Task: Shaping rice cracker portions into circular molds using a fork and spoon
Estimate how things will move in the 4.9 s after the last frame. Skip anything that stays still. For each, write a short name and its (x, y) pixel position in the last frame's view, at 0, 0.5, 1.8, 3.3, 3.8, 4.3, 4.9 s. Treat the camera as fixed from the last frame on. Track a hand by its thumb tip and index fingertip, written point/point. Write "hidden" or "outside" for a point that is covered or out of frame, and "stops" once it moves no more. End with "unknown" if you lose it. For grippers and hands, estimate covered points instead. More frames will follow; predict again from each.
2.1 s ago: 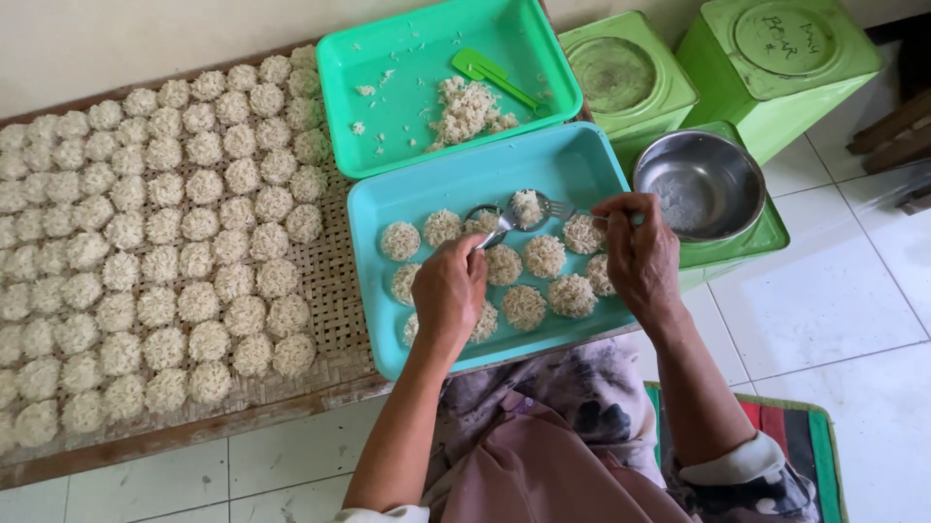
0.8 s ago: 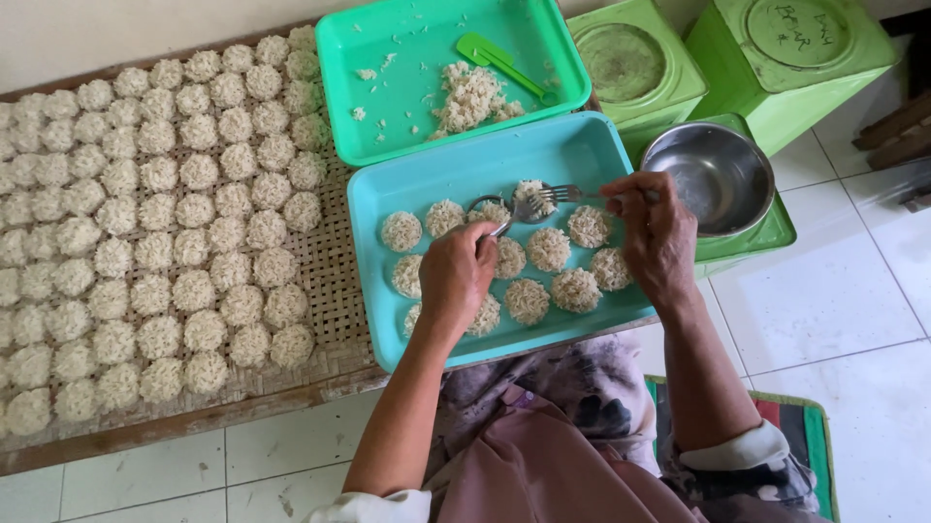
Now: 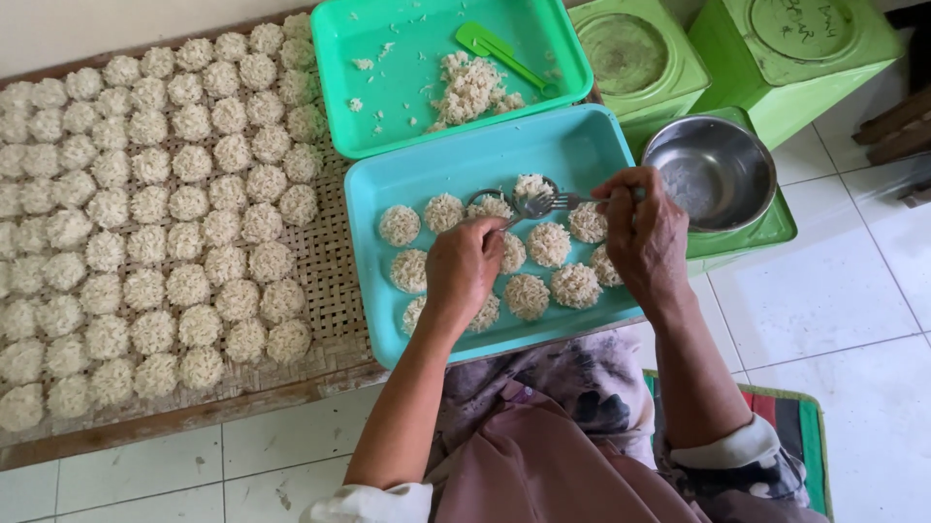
metal spoon: (516, 218) (517, 222) (509, 214) (498, 222) (496, 225) (497, 227) (488, 221)
left hand: (500, 238)/(508, 227) (498, 243)/(505, 234) (494, 239)/(503, 228) (485, 244)/(493, 233) (480, 244)/(490, 235) (482, 246)/(491, 236) (475, 242)/(483, 230)
right hand: (621, 190)/(606, 191) (647, 193)/(633, 192) (636, 191)/(621, 190) (627, 191)/(609, 195) (619, 198)/(607, 200) (616, 198)/(603, 200) (618, 194)/(602, 194)

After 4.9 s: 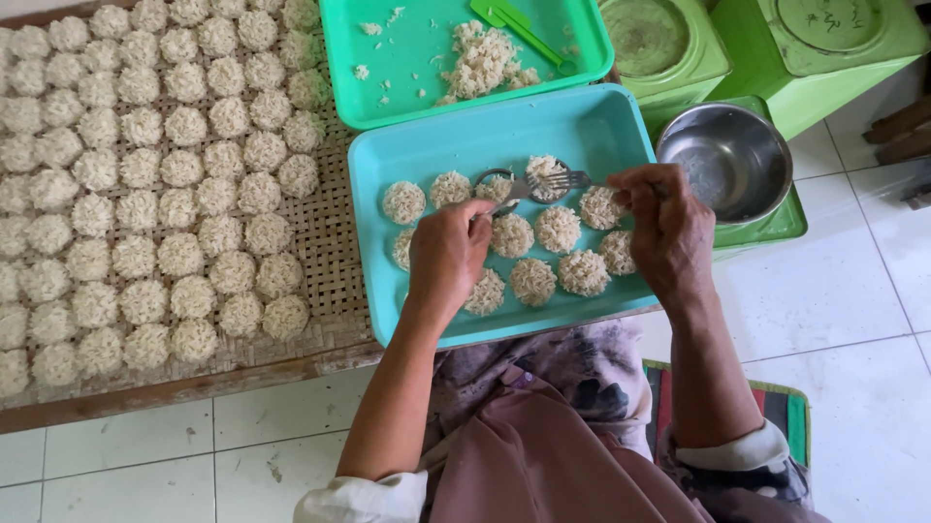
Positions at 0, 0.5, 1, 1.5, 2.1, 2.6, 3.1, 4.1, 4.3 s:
metal spoon: (502, 203) (506, 209) (516, 206) (530, 195) (525, 202) (527, 201) (520, 194) stops
metal fork: (602, 183) (599, 184) (613, 178) (604, 176) (615, 188) (610, 186) (618, 168) (603, 174) (611, 166)
left hand: (487, 224)/(496, 213) (489, 226)/(498, 216) (502, 227)/(510, 219) (517, 212)/(524, 205) (512, 220)/(521, 210) (512, 220)/(520, 210) (501, 218)/(510, 205) (511, 210)/(519, 200) (509, 212)/(518, 202)
right hand: (640, 182)/(623, 182) (636, 184)/(625, 184) (657, 172)/(642, 173) (618, 187)/(605, 186) (649, 190)/(635, 189) (639, 192)/(628, 192) (661, 170)/(642, 168) (629, 182)/(616, 186) (652, 175)/(639, 180)

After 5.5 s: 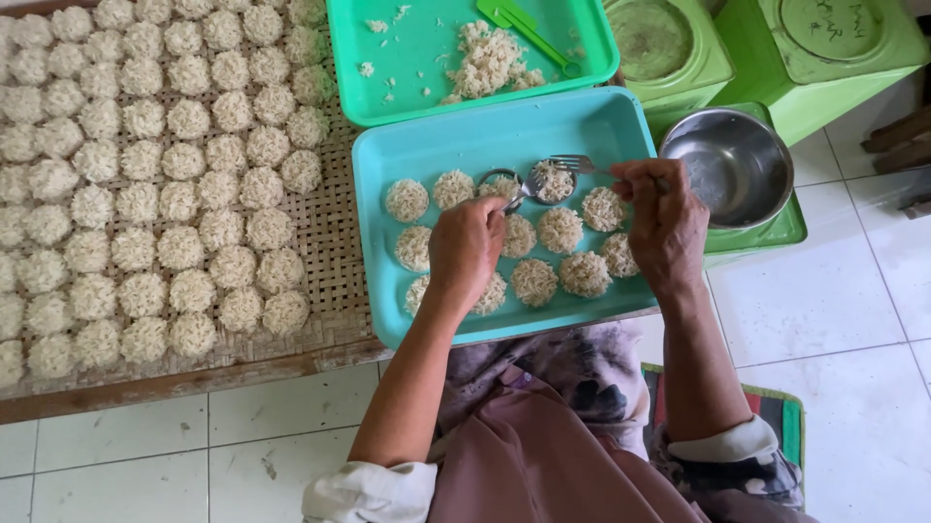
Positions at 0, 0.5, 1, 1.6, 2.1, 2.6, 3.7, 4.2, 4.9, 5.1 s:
metal spoon: (518, 196) (514, 196) (498, 193) (507, 199) (509, 198) (507, 199) (503, 198) (500, 191) (502, 200) (509, 199)
metal fork: (605, 171) (611, 186) (598, 172) (600, 174) (599, 183) (609, 175) (590, 178) (587, 188) (595, 195) (606, 188)
left hand: (500, 219)/(509, 210) (500, 216)/(509, 205) (483, 218)/(492, 205) (494, 221)/(501, 211) (496, 217)/(503, 207) (495, 218)/(502, 207) (490, 213)/(498, 204) (483, 209)/(494, 200) (489, 216)/(498, 209) (496, 218)/(504, 209)
right hand: (642, 172)/(630, 175) (652, 186)/(639, 185) (639, 166)/(637, 165) (639, 171)/(629, 169) (637, 176)/(631, 178) (647, 176)/(634, 175) (618, 184)/(609, 186) (613, 188)/(604, 190) (627, 193)/(618, 199) (647, 186)/(631, 188)

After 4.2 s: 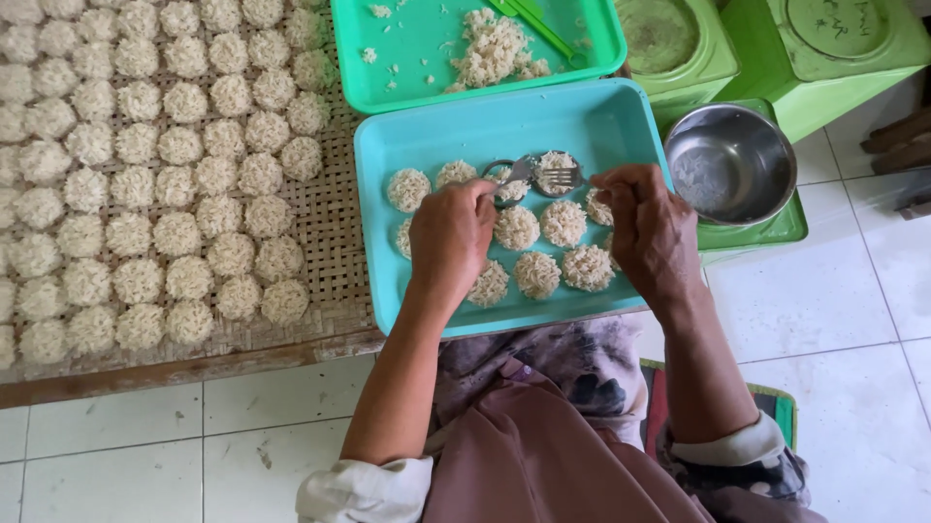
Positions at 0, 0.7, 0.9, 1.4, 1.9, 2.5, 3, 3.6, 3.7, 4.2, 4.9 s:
metal spoon: (505, 183) (506, 193) (513, 192) (530, 185) (535, 186) (524, 189) (519, 182) (519, 191) (522, 189) (506, 186) (455, 215)
metal fork: (594, 182) (601, 189) (612, 182) (613, 172) (625, 176) (621, 173) (632, 160) (628, 161) (618, 166) (614, 173) (558, 168)
left hand: (487, 201)/(498, 193) (493, 209)/(501, 202) (500, 210)/(508, 202) (513, 206)/(522, 196) (519, 204)/(527, 194) (502, 203)/(511, 192) (490, 192)/(501, 182) (501, 204)/(506, 193) (504, 204)/(510, 194) (487, 206)/(496, 196) (435, 237)/(444, 227)
right hand: (620, 182)/(611, 185) (633, 188)/(624, 194) (653, 181)/(638, 183) (651, 171)/(631, 173) (660, 180)/(645, 184) (687, 149)/(664, 159) (688, 152)/(657, 161) (675, 152)/(651, 156) (658, 156)/(633, 159) (654, 168)/(638, 172) (593, 164)/(574, 166)

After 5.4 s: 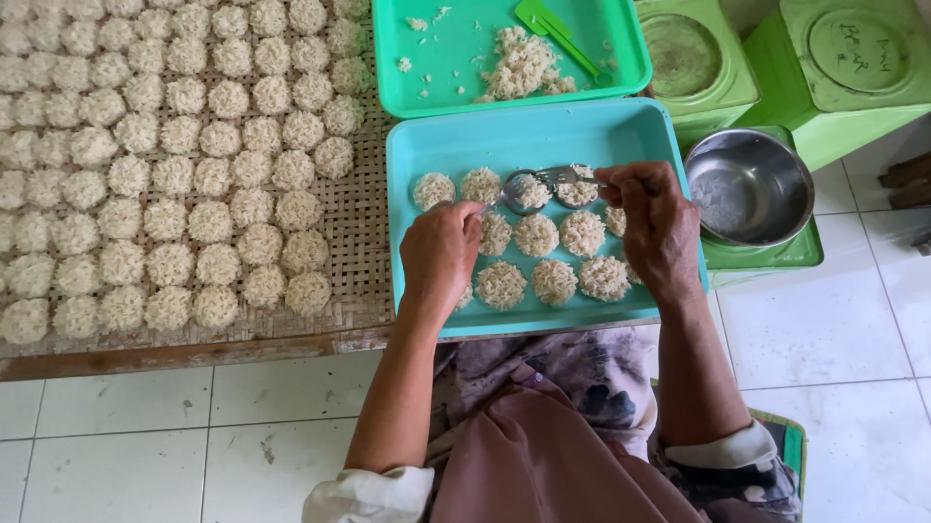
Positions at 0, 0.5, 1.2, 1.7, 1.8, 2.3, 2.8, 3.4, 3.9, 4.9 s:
metal spoon: (493, 203) (500, 204) (481, 196) (479, 209) (482, 211) (489, 210) (487, 211) (484, 211) (482, 221) (482, 208)
metal fork: (591, 179) (578, 186) (600, 174) (568, 183) (571, 180) (571, 185) (577, 197) (566, 190) (567, 202) (557, 183)
left hand: (474, 220)/(482, 213) (485, 220)/(493, 214) (457, 218)/(467, 207) (455, 228)/(461, 223) (459, 229)/(467, 223) (470, 231)/(477, 223) (470, 230)/(477, 224) (462, 226)/(471, 217) (461, 239)/(470, 230) (464, 226)/(469, 218)
right hand: (629, 182)/(615, 182) (598, 189)/(587, 191) (652, 168)/(635, 170) (608, 178)/(594, 184) (612, 180)/(599, 182) (607, 187)/(594, 190) (619, 191)/(608, 196) (602, 192)/(589, 196) (603, 200)/(592, 206) (590, 185)/(579, 188)

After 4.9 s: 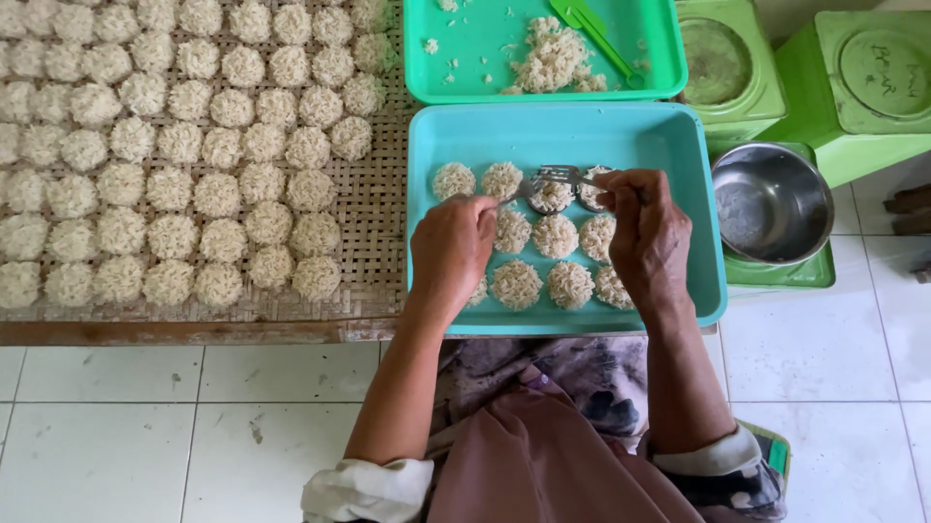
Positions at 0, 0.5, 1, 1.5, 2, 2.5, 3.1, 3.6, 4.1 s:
metal spoon: (509, 199) (525, 211) (530, 212) (526, 203) (510, 196) (510, 197) (508, 209) (512, 203) (504, 208)
metal fork: (592, 180) (607, 196) (622, 200) (627, 193) (612, 181) (601, 177) (599, 180) (609, 176) (586, 185)
left hand: (490, 216)/(494, 208) (504, 228)/(511, 220) (507, 228)/(517, 219) (507, 220)/(513, 214) (492, 212)/(498, 207) (489, 212)/(498, 205) (492, 229)/(497, 222) (496, 218)/(500, 212) (487, 226)/(490, 220)
right hand: (625, 186)/(614, 188) (644, 190)/(629, 196) (664, 199)/(648, 202) (662, 200)/(649, 200) (652, 194)/(639, 196) (650, 183)/(636, 189) (650, 183)/(637, 187) (654, 180)/(637, 185) (622, 191)/(607, 193)

